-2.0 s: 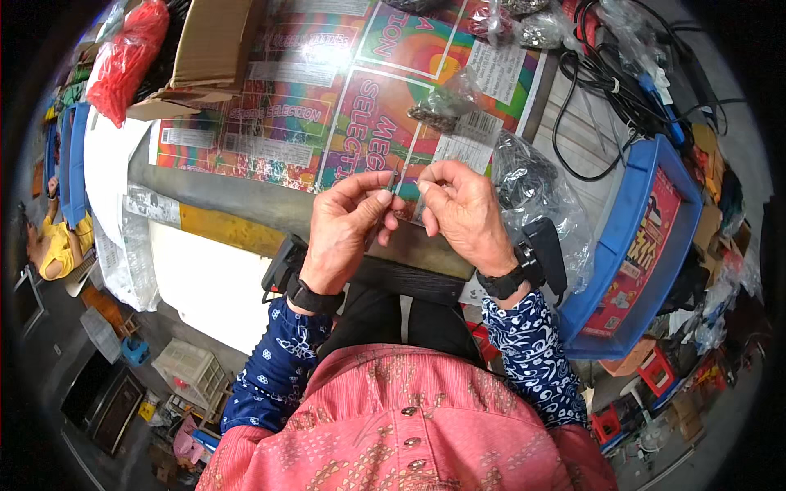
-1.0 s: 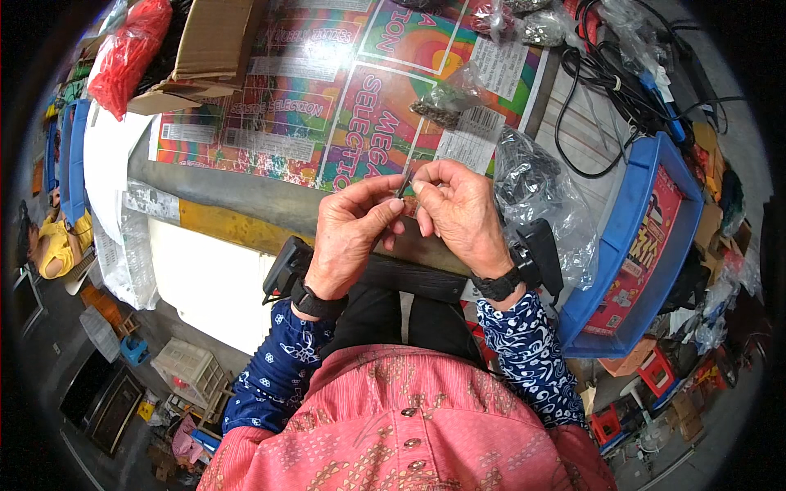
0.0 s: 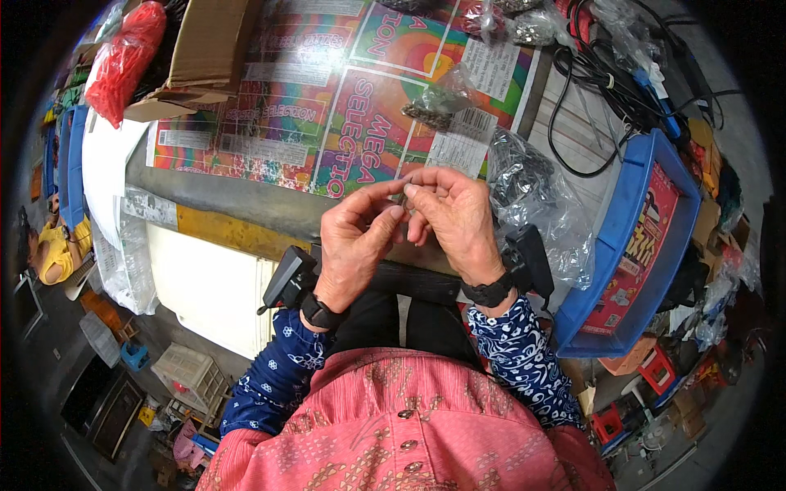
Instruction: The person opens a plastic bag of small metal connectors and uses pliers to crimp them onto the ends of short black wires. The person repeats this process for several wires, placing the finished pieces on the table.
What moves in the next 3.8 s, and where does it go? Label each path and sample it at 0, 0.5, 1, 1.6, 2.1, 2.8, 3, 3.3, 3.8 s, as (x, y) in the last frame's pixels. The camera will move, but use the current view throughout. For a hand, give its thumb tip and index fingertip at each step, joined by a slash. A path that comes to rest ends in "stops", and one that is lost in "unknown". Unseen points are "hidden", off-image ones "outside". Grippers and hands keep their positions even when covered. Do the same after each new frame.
right hand: (409, 187)/(407, 189) (443, 208)/(443, 199) (445, 186)/(447, 180) (413, 206)/(410, 197) (413, 205)/(413, 197) (419, 211)/(439, 185) (418, 210)/(431, 187) (420, 203)/(424, 191) (420, 207)/(421, 192)

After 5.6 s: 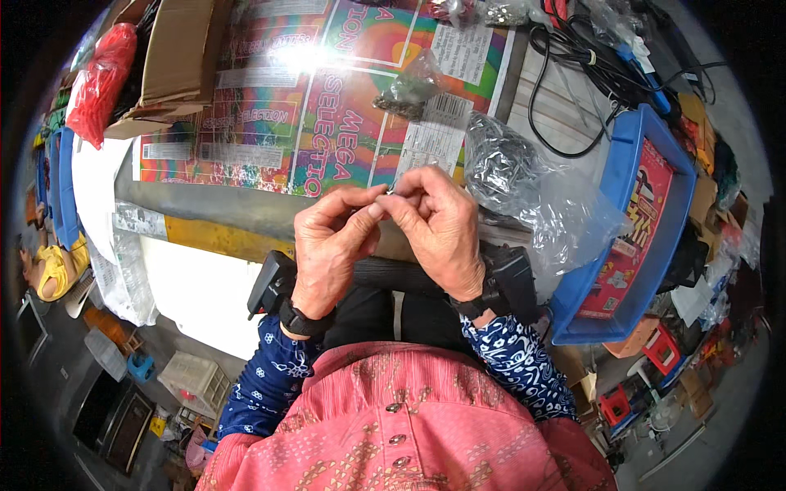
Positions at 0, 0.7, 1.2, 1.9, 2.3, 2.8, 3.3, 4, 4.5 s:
small black wire piece with metal connector: (388, 193) (388, 191) hidden hidden hidden (406, 200) (380, 192) (333, 182) (324, 170)
large clear bag of black parts: (528, 187) (528, 187) (528, 187) (528, 187) (528, 187) (528, 187) (509, 173) outside (334, 7)
left hand: (378, 207)/(383, 189) (378, 207)/(381, 191) (393, 213)/(397, 197) (388, 210)/(393, 192) (388, 208)/(392, 193) (395, 211)/(399, 193) (371, 204)/(377, 187) (325, 194)/(330, 178) (317, 182)/(320, 163)
right hand: (383, 203)/(404, 193) (377, 195)/(397, 196) (394, 192)/(409, 201) (394, 187)/(404, 197) (393, 190)/(407, 197) (436, 202)/(461, 175) (545, 190)/(547, 171) outside (351, 84)/(350, 56)

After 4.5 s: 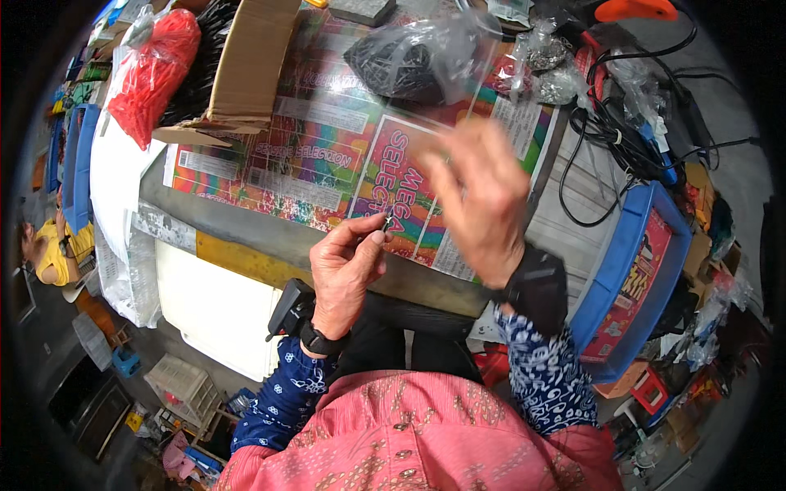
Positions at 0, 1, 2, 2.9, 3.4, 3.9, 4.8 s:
small black wire piece with metal connector: (387, 223) (429, 236) hidden hidden hidden hidden hidden
left hand: (379, 234)/(382, 216) (424, 258)/(428, 241) (401, 230)/(410, 222) (457, 171)/(476, 162) (454, 170)/(472, 163) (451, 165)/(466, 151) (443, 178)/(453, 163)
right hand: (434, 156)/(440, 132) (427, 239)/(437, 244) (454, 217)/(455, 219) (494, 164)/(500, 160) (493, 163)/(491, 156) (462, 211)/(465, 199) (494, 176)/(494, 173)

